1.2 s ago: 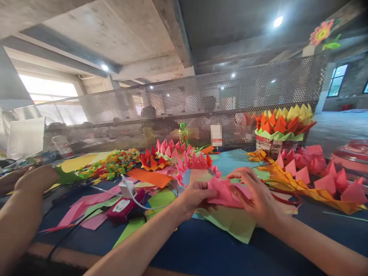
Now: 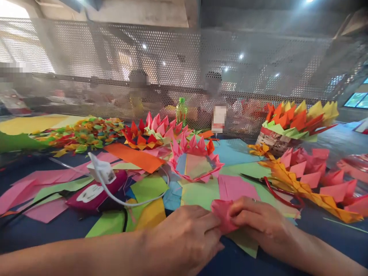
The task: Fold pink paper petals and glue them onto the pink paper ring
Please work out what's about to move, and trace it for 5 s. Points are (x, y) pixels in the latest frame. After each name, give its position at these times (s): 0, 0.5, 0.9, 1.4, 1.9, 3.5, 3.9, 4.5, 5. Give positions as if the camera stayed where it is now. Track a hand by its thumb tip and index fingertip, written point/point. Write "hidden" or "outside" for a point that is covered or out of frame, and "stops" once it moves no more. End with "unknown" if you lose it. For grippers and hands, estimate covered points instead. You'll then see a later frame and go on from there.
pink folded paper petal: (224, 215) (223, 215) (222, 214) (221, 215) (220, 214) (224, 213) (224, 215) (224, 216) (231, 226)
left hand: (225, 246)/(225, 237) (220, 237)/(226, 235) (217, 231)/(228, 232) (222, 244)/(225, 233) (222, 240)/(223, 230) (231, 244)/(232, 237) unknown
right hand: (239, 222)/(233, 232) (239, 229)/(235, 234) (233, 225)/(235, 227) (227, 220)/(235, 225) (225, 218)/(234, 224) (236, 207)/(234, 207) (237, 206)/(230, 201) (237, 209)/(229, 205) (231, 210)/(236, 216)

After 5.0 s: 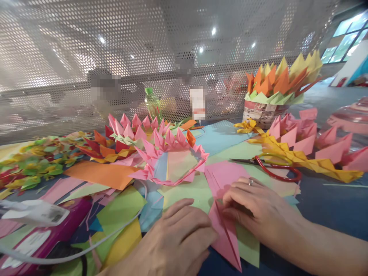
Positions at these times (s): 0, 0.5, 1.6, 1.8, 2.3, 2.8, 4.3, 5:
pink folded paper petal: (225, 232) (220, 236) (209, 217) (209, 217) (209, 216) (209, 210) (212, 219) (216, 219)
left hand: (204, 244)/(218, 243) (212, 243)/(222, 242) (203, 239)/(209, 240) (203, 235)/(211, 231) (205, 238)/(211, 224) (204, 232)/(214, 219) (206, 217)/(211, 233) (206, 219)/(205, 232)
right hand: (224, 209)/(231, 214) (226, 226)/(219, 231) (226, 239)/(227, 239) (227, 242)/(220, 232) (224, 235)/(221, 234) (239, 230)/(220, 226) (225, 220)/(231, 230) (230, 213)/(229, 226)

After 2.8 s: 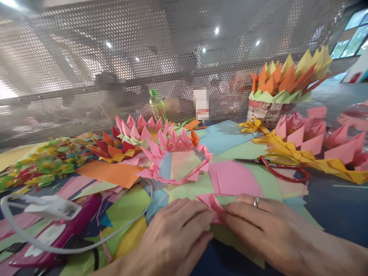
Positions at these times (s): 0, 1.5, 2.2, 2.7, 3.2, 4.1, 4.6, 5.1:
pink folded paper petal: (213, 209) (217, 217) (221, 218) (221, 219) (220, 219) (220, 218) (219, 218) (216, 214)
left hand: (208, 230)/(218, 217) (211, 215)/(216, 231) (210, 217)/(209, 230) (214, 215)/(216, 227) (215, 216)/(217, 227) (210, 215)/(216, 224) (210, 215)/(217, 226) (209, 215)/(208, 226)
right hand: (244, 228)/(224, 224) (230, 219)/(236, 229) (234, 212)/(234, 225) (236, 214)/(236, 227) (237, 222)/(233, 226) (242, 224)/(233, 228) (252, 228)/(229, 232) (249, 242)/(227, 236)

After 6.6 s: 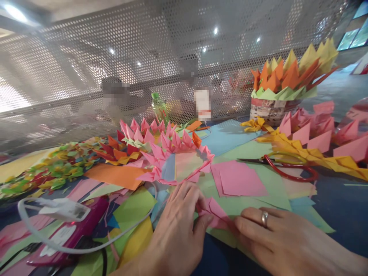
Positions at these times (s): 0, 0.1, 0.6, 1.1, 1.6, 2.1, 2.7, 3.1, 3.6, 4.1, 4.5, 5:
pink folded paper petal: (216, 215) (216, 216) (218, 220) (217, 222) (219, 225) (217, 222) (214, 226) (215, 229) (220, 233) (219, 228) (221, 226) (218, 226)
left hand: (204, 212)/(204, 214) (199, 211)/(204, 212) (203, 212)/(223, 210) (206, 217)/(222, 215) (204, 222)/(219, 219) (223, 258)/(217, 244) (194, 231)/(216, 212) (204, 229)/(220, 221) (213, 230)/(224, 229) (214, 240)/(223, 245) (215, 262)/(222, 246) (208, 270)/(217, 269)
right hand: (254, 238)/(236, 236) (253, 237)/(237, 236) (251, 237)/(245, 243) (249, 231)/(239, 233) (252, 240)/(231, 241) (247, 230)/(235, 236) (252, 232)/(238, 241) (252, 235)/(228, 234) (242, 246)/(226, 242) (241, 239)/(225, 239) (234, 237)/(229, 243) (230, 229)/(231, 235)

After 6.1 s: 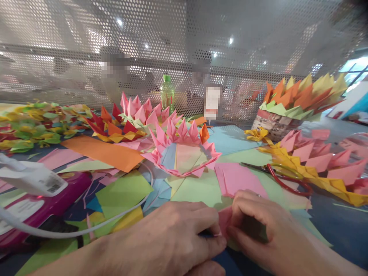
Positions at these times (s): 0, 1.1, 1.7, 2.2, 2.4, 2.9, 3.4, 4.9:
pink folded paper petal: (225, 223) (223, 225) (226, 227) (226, 226) (225, 226) (228, 229) (230, 230) (228, 217)
left hand: (229, 269)/(233, 255) (232, 273)/(232, 250) (230, 270)/(234, 261) (212, 218)/(231, 216) (209, 228)/(233, 226) (210, 222)/(236, 214) (210, 231)/(251, 235) (228, 241)/(232, 227)
right hand: (238, 229)/(238, 235) (228, 230)/(233, 220) (235, 215)/(230, 220) (236, 227)/(233, 225) (237, 225)/(235, 225) (234, 225)/(230, 210) (239, 229)/(232, 213) (241, 222)/(225, 221)

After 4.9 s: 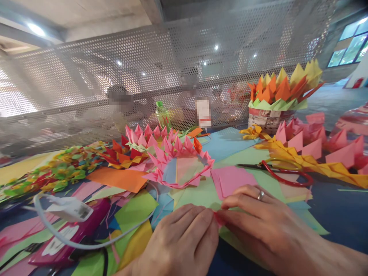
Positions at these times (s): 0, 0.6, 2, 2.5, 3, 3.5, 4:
pink folded paper petal: (219, 219) (216, 220) (215, 216) (215, 217) (213, 217) (207, 216) (209, 217)
left hand: (212, 238)/(221, 227) (212, 232)/(221, 229) (209, 216)/(210, 226) (209, 216)/(210, 224) (206, 226)/(214, 230) unknown
right hand: (232, 221)/(220, 223) (227, 219)/(225, 229) (224, 217)/(229, 223) (227, 216)/(226, 214) (240, 232)/(225, 236) (235, 227)/(229, 233) (239, 225)/(235, 240)

